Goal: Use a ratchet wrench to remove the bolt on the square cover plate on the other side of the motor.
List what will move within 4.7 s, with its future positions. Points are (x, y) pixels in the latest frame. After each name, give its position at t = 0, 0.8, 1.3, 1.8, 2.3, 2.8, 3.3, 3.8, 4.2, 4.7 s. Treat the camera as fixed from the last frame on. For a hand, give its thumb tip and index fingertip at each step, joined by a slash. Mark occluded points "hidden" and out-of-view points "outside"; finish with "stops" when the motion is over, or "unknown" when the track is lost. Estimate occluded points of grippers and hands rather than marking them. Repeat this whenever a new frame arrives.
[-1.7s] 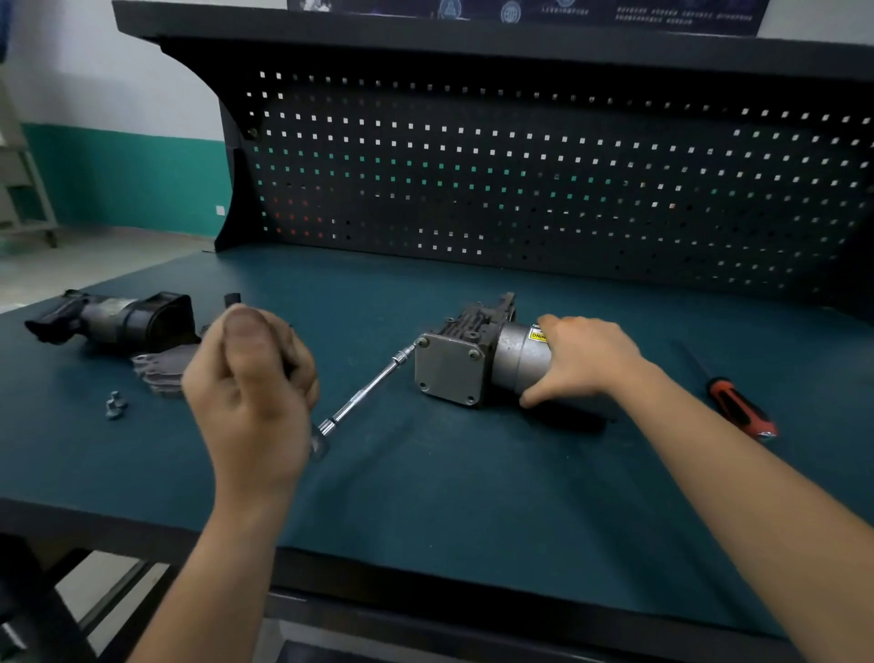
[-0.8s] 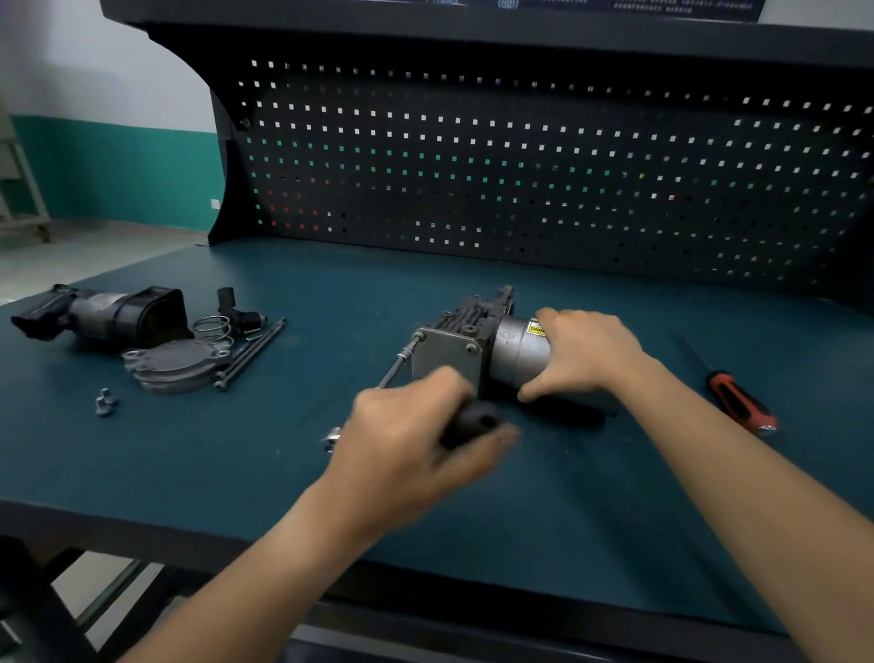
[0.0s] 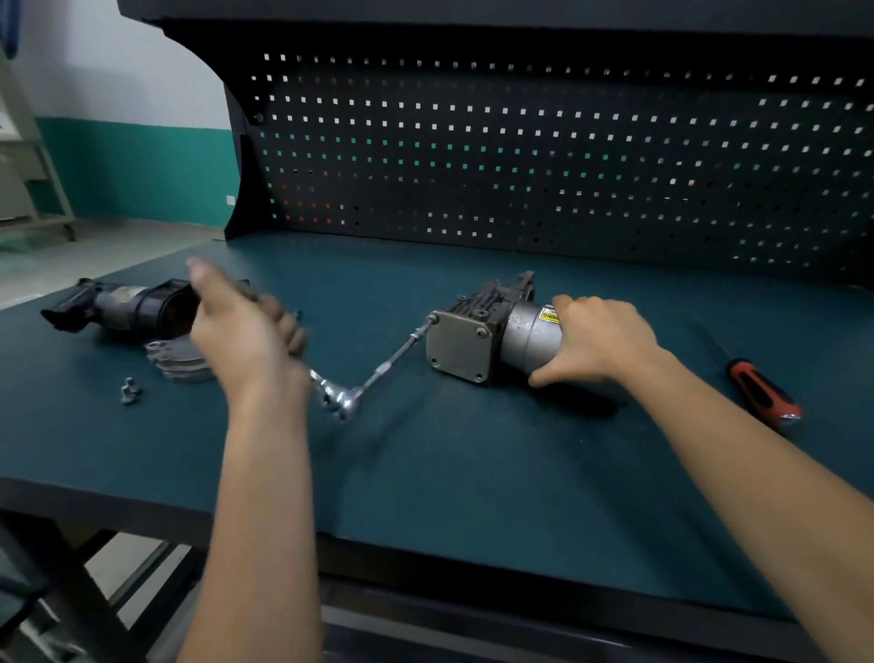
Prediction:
ratchet wrench with extension bar: (328, 391) (377, 395) (352, 421) (467, 402) (357, 433) (374, 417) (454, 480) (358, 356) (371, 385) (531, 526)
silver motor with square cover plate: (519, 336) (518, 334) (528, 338) (528, 338) (528, 338) (528, 338) (528, 338) (529, 338) (542, 332) (542, 332)
left hand: (209, 247)/(251, 295) (327, 209)/(342, 269) (199, 275)/(271, 320) (498, 418)/(491, 411) (212, 294)/(275, 339) (353, 324)/(345, 294) (482, 483)/(512, 424) (365, 319)/(370, 262) (338, 337)/(343, 286) (577, 561)/(638, 505)
right hand: (530, 380)/(563, 327) (527, 377)/(560, 325) (536, 293)/(540, 289) (423, 360)/(420, 360) (428, 358)/(408, 360) (428, 346)/(406, 349) (415, 337)/(400, 354) (555, 294)/(550, 318) (474, 333)/(466, 371) (425, 353)/(419, 373)

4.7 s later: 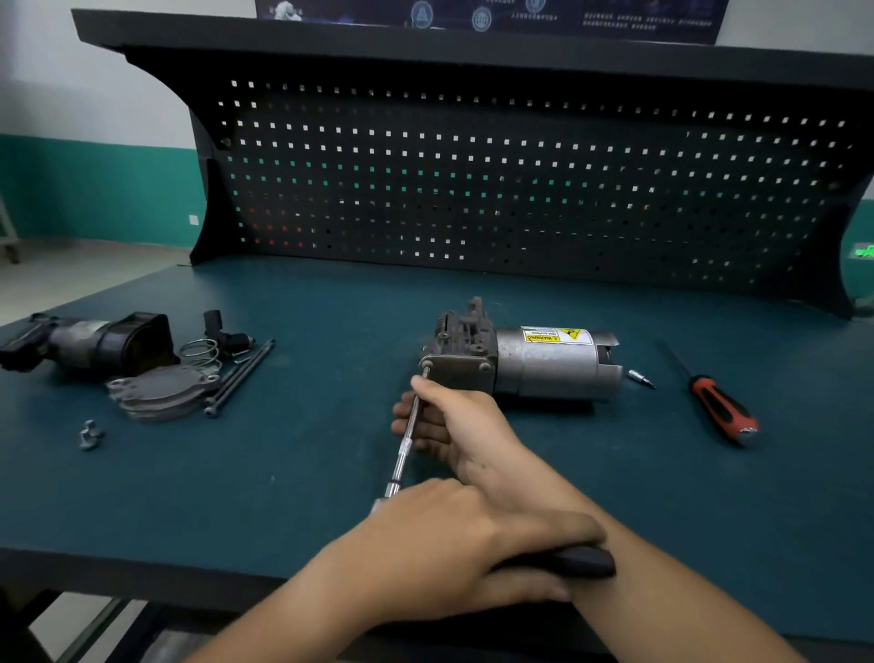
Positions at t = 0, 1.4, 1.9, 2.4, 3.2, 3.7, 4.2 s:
ratchet wrench with extension bar: (519, 558) (517, 522) (467, 429) (350, 423) (526, 485) (476, 402) (355, 394)
left hand: (567, 594)/(622, 533) (542, 507)/(557, 460) (496, 442)/(471, 445) (298, 380)/(363, 395) (533, 477)/(506, 458) (490, 412)/(499, 405) (285, 343)/(342, 351)
right hand: (406, 383)/(401, 404) (415, 381)/(409, 398) (417, 379)/(411, 394) (421, 389)/(400, 394) (412, 380)/(408, 397) (425, 387)/(417, 396) (426, 382)/(405, 386)

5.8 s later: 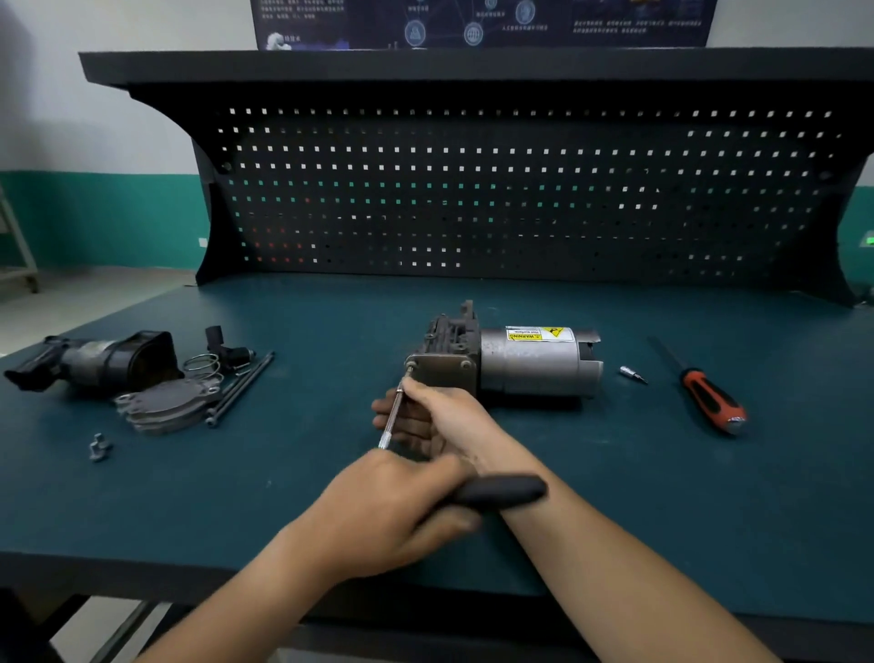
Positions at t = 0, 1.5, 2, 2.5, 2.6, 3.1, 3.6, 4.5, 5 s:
ratchet wrench with extension bar: (464, 495) (327, 417) (448, 480) (318, 430) (331, 433) (313, 413) (390, 414) (378, 400) (462, 470)
short silver bolt: (411, 365) (400, 362) (399, 361) (392, 361) (392, 360) (400, 360) (398, 358) (390, 357) (399, 360)
left hand: (473, 506)/(475, 493) (249, 358)/(321, 386) (457, 464)/(440, 469) (258, 388)/(335, 411) (274, 390)/(348, 407) (241, 368)/(312, 390) (387, 397)/(405, 412) (348, 387)/(378, 411) (467, 467)/(447, 455)
right hand: (399, 382)/(387, 398) (405, 373)/(385, 377) (381, 382)/(387, 390) (391, 390)/(380, 391) (393, 388)/(383, 389) (395, 383)/(384, 384) (397, 378)/(386, 388) (401, 372)/(383, 386) (387, 378)/(385, 394)

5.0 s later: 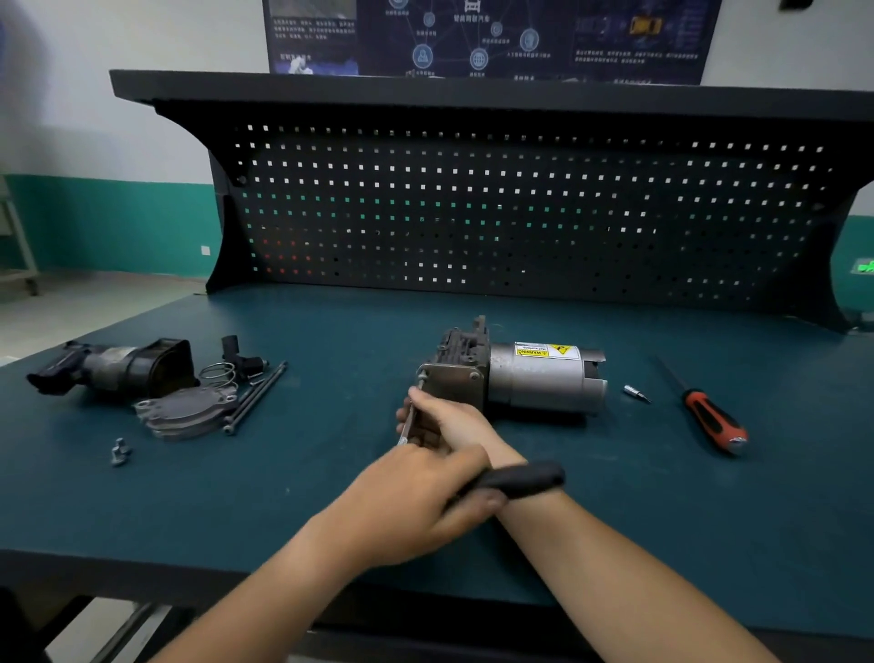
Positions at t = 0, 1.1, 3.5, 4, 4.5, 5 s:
ratchet wrench with extension bar: (478, 483) (431, 416) hidden hidden (347, 469) (447, 425)
short silver bolt: (422, 375) (424, 373) (144, 442) (135, 443) stops
left hand: (488, 478)/(465, 467) (428, 420)/(437, 442) unknown
right hand: (403, 391)/(401, 406) (404, 389)/(406, 400) (155, 428)/(155, 432) (168, 427)/(160, 431) (445, 396)/(420, 404) (461, 391)/(451, 388)

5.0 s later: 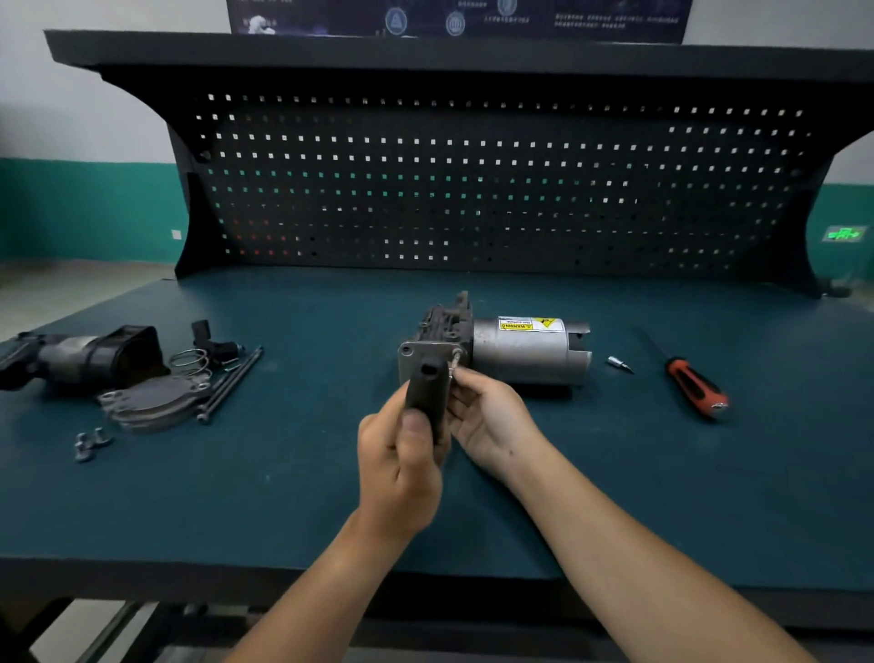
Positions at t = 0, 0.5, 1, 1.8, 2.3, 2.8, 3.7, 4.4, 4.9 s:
ratchet wrench with extension bar: (430, 403) (409, 399) (482, 382) (420, 357) (367, 359) (317, 372) (318, 390) (393, 412) (401, 415)
short silver bolt: (457, 353) (454, 351) (454, 347) (448, 347) (440, 349) (430, 342) (432, 339) (452, 355) (455, 358)
left hand: (415, 376)/(447, 420) (360, 353)/(417, 385) (507, 390)/(492, 407) (428, 358)/(420, 394) (365, 337)/(362, 373) (278, 293)/(297, 339) (244, 275)/(277, 330) (321, 318)/(363, 358) (356, 353)/(389, 374)
right hand: (445, 369)/(434, 366) (446, 359)/(436, 376) (471, 379)/(481, 307) (463, 381)/(488, 320) (460, 380)/(494, 322) (443, 375)/(487, 332) (458, 375)/(493, 349) (476, 379)/(487, 335) (455, 349)/(436, 383)

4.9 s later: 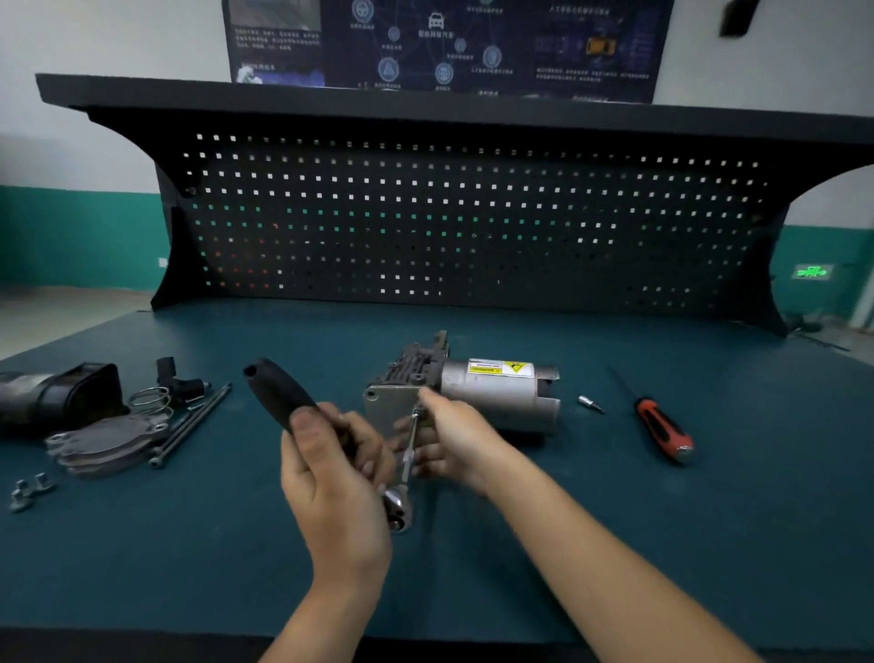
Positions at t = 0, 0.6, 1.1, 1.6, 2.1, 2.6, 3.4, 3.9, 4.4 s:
ratchet wrench with extension bar: (358, 462) (461, 518) (383, 396) (332, 448) (420, 479) (408, 492) (337, 446) (459, 536) (340, 459)
left hand: (303, 402)/(339, 423) (473, 526)/(482, 493) (382, 421)/(386, 427) (283, 392)/(320, 394) (433, 478)/(462, 445) (420, 472)/(425, 486) (315, 414)/(365, 448) (474, 535)/(453, 530) (305, 427)/(348, 465)
right hand: (422, 391)/(401, 425) (407, 406)/(394, 419) (412, 411)/(395, 413) (412, 407)/(393, 401) (402, 410)/(391, 411) (407, 413)/(394, 412) (416, 413)/(389, 415) (411, 409)/(398, 420) (413, 412)/(392, 423)

